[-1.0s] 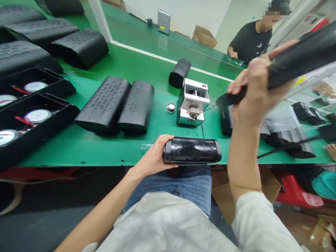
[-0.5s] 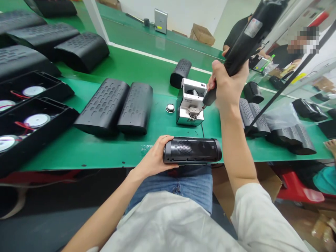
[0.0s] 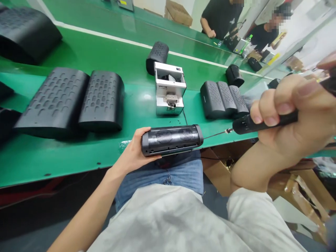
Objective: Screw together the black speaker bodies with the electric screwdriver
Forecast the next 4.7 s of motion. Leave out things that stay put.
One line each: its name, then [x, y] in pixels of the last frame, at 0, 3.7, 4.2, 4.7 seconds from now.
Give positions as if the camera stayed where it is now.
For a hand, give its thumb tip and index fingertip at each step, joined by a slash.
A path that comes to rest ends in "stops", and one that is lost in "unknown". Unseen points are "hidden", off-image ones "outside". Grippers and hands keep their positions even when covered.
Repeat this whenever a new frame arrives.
black electric screwdriver: [286, 113] [206, 134] [208, 136] [258, 138]
black speaker body: [172, 140] [183, 58] stops
right hand: [295, 77]/[323, 74] [210, 125]/[206, 125] [214, 125]/[208, 123] [267, 138]/[258, 130]

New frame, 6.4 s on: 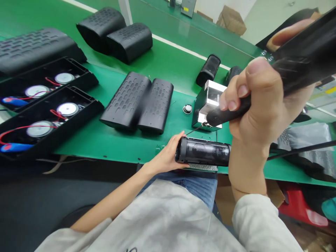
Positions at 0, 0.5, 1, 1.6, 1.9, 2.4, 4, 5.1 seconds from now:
black electric screwdriver: [281, 76] [236, 101] [215, 114] outside [335, 69] [289, 80] hidden [313, 99]
black speaker body: [204, 152] [196, 150] [195, 148] [202, 151] [203, 152] [205, 151] [194, 150] [203, 152]
left hand: [189, 167]/[185, 131] [190, 174]/[191, 137] [190, 171]/[189, 137] [184, 161]/[184, 132] [186, 163]/[185, 132] [189, 164]/[186, 131] [185, 157]/[182, 131] [187, 163]/[185, 131]

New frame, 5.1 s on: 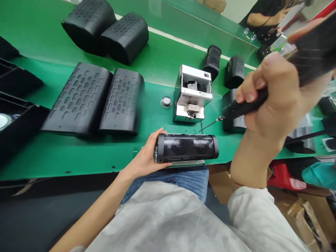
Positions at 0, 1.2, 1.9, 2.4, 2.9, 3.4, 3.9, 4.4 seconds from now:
black electric screwdriver: [289, 74] [248, 119] [274, 39] [283, 60] [272, 63] [299, 107] [274, 114] [288, 102]
right hand: [265, 60]/[291, 43] [227, 114]/[250, 102] [225, 52]/[249, 41] [255, 53]/[280, 38] [243, 63]/[265, 46] [295, 93]/[332, 63] [248, 113]/[268, 107] [244, 104]/[259, 101]

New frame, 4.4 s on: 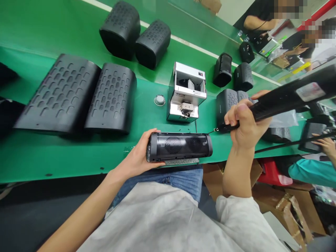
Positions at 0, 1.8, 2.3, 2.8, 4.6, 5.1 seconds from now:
black electric screwdriver: [278, 102] hidden [175, 157] hidden [242, 173] [275, 129]

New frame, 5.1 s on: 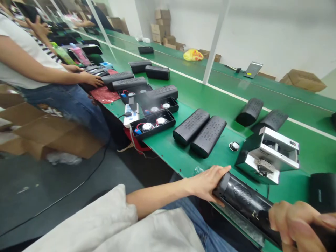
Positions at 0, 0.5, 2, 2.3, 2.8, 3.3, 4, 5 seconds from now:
black speaker body: [248, 202] [247, 200] [239, 194] [238, 196] [238, 196] [242, 196] [243, 196] [216, 178]
left hand: [222, 207]/[235, 166] [223, 200]/[234, 165] [226, 201]/[231, 163] [227, 202]/[231, 164] [225, 202]/[231, 165] [223, 199]/[232, 165] [223, 200]/[230, 164] [224, 194]/[227, 158]

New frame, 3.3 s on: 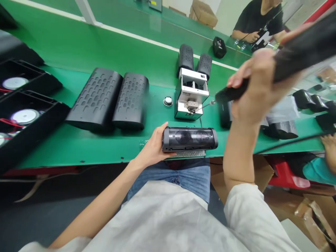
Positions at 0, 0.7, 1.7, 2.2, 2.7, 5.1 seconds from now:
black electric screwdriver: [284, 64] [274, 65] [307, 126] [271, 125] outside [225, 142]
black speaker body: [190, 139] [191, 138] [170, 140] hidden hidden [174, 65]
black speaker body: [186, 57] [186, 57] [186, 57] [186, 57] [186, 57] [198, 46]
right hand: [251, 37]/[274, 37] [242, 54]/[255, 53] [251, 127]/[260, 122] [243, 132]/[247, 135] outside [231, 132]/[223, 132]

